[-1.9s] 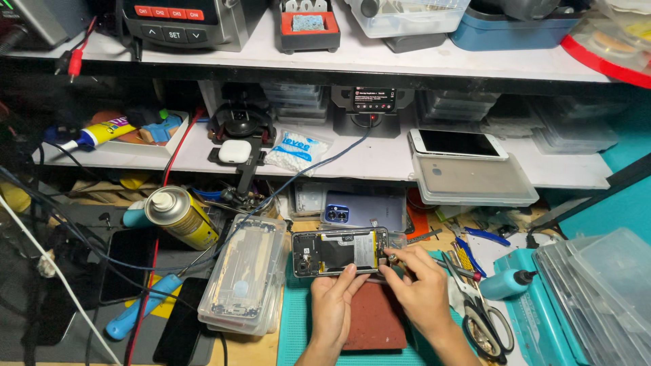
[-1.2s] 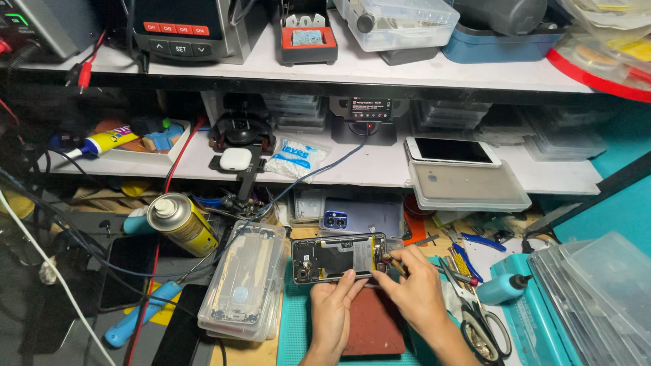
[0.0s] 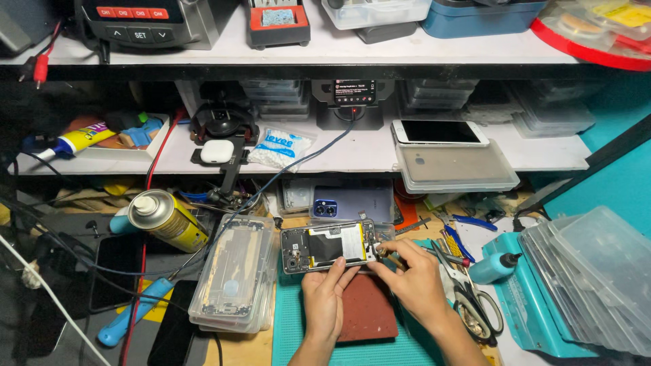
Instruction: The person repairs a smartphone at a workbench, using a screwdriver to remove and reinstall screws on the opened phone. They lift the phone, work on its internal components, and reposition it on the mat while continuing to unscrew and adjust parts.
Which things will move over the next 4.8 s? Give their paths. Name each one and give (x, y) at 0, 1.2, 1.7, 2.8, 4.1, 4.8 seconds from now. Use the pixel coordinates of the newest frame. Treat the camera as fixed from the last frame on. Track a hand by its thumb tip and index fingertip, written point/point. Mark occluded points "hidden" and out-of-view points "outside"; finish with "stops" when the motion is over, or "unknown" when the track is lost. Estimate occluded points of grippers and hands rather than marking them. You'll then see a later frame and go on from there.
small brass-handled screwdriver: (393, 259) (373, 268) (373, 268) (369, 267) (388, 244) (389, 244)
right hand: (373, 264)/(382, 248) (370, 267)/(373, 254) (370, 267)/(373, 252) (365, 270)/(369, 253) (370, 248)/(381, 255) (370, 246)/(376, 249)

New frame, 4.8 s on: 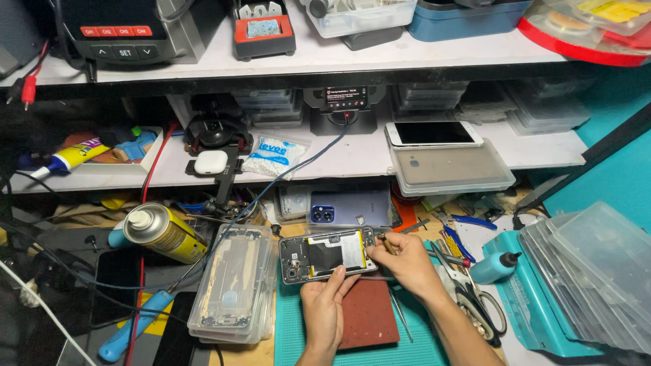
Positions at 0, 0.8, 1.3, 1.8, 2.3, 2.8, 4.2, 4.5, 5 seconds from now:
small brass-handled screwdriver: (389, 246) (411, 290) (433, 275) (410, 252) (389, 267) (383, 271) (377, 269) (376, 266) (388, 250)
small black phone component: hidden hidden (408, 289) (382, 251) (369, 255) (365, 265) hidden hidden hidden
right hand: (370, 248)/(376, 251) (408, 315)/(401, 287) (412, 292)/(415, 283) (391, 258)/(391, 258) (371, 265)/(378, 257) (366, 264)/(374, 260) (365, 263)/(369, 259) (362, 264)/(369, 261) (361, 266)/(368, 252)

